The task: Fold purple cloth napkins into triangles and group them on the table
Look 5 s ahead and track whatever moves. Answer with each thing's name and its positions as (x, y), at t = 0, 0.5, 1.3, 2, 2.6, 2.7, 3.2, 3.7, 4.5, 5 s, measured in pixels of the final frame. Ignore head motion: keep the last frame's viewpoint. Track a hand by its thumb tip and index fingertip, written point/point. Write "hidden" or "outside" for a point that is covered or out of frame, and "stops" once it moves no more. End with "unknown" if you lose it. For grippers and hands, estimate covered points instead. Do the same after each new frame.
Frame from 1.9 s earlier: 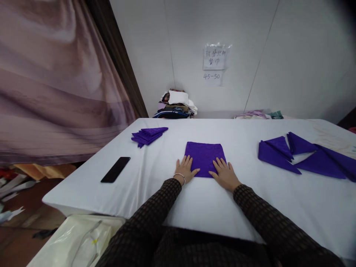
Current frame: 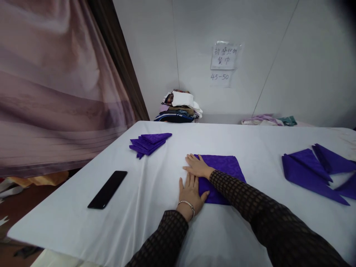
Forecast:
right hand: (183, 169)/(184, 159) (184, 150)/(187, 143) (203, 204)/(202, 182) (203, 204)/(202, 183) (211, 194)/(210, 175) (221, 180)/(220, 170) (233, 165)/(235, 165) (236, 163)/(236, 165) (239, 164)/(238, 162) (238, 162)/(236, 165)

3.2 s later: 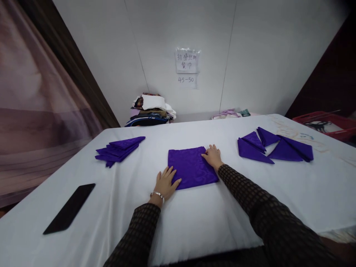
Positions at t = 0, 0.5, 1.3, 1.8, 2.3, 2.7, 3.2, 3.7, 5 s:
right hand: (202, 155)/(205, 154) (205, 153)/(205, 155) (207, 153)/(207, 152) (206, 152)/(205, 154) (206, 151)/(206, 152) (196, 167)/(195, 158) (196, 188)/(193, 172) (198, 194)/(192, 179) (197, 196)/(192, 180)

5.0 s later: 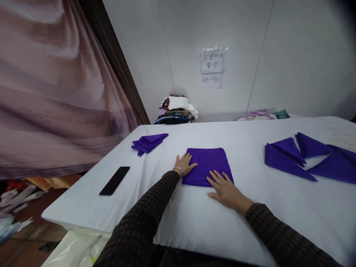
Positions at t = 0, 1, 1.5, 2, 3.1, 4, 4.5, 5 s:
purple cloth napkin: (207, 166) (207, 166) (207, 166) (207, 166) (196, 160) stops
left hand: (198, 164)/(193, 156) (189, 149)/(186, 148) (197, 156)/(195, 151) (203, 185)/(204, 175) (176, 171)/(181, 167) (214, 168)/(214, 171) (212, 168)/(214, 169) (214, 171)/(216, 172)

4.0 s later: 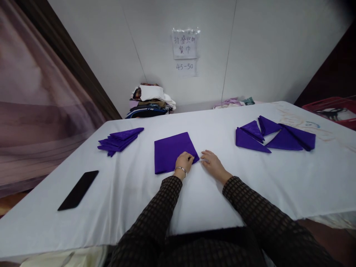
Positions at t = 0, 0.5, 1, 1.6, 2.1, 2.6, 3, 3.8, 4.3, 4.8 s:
left hand: (192, 157)/(193, 160) (191, 157)/(193, 158) (192, 160)/(194, 160) (194, 160)/(195, 154) (188, 154)/(189, 147) (191, 157)/(194, 149) (193, 162)/(197, 151) (186, 165)/(191, 163) (155, 174)/(162, 165) (152, 175)/(160, 166)
right hand: (203, 161)/(200, 159) (200, 158)/(196, 158) (200, 157)/(196, 157) (199, 157)/(195, 156) (198, 158)/(199, 158) (199, 160)/(199, 161) (203, 162)/(198, 157) (199, 164)/(196, 165) stops

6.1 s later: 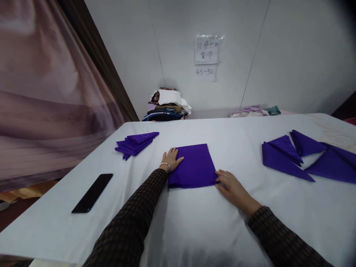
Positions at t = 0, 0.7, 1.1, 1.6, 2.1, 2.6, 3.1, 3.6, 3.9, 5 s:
purple cloth napkin: (192, 165) (191, 166) (189, 171) (190, 173) (188, 173) (190, 173) (190, 173) (188, 170) (189, 169) (194, 171)
left hand: (183, 157)/(179, 150) (174, 150)/(174, 149) (168, 154)/(168, 153) (176, 166)/(175, 157) (181, 173)/(176, 162) (181, 173)/(176, 162) (175, 163)/(170, 155) (161, 193)/(172, 182) (170, 190)/(176, 185) (189, 191)/(189, 191)
right hand: (218, 185)/(215, 183) (218, 181)/(215, 182) (219, 180)/(215, 182) (221, 179)/(212, 177) (175, 168)/(177, 156) unknown

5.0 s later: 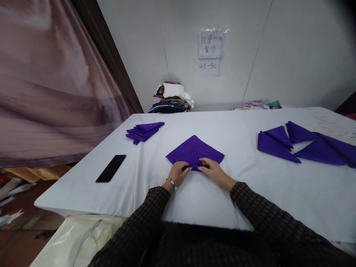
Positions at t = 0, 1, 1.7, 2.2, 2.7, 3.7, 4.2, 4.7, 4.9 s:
left hand: (191, 167)/(190, 168) (192, 167)/(191, 168) (191, 167)/(192, 170) (196, 174)/(194, 173) (195, 173)/(195, 175) (182, 162)/(178, 154) (176, 160)/(176, 155) (174, 160)/(174, 157) (173, 160)/(173, 158)
right hand: (199, 167)/(198, 161) (198, 168)/(195, 162) (198, 170)/(197, 170) (199, 170)/(196, 168) (199, 172)/(195, 172) (198, 145)/(196, 142) stops

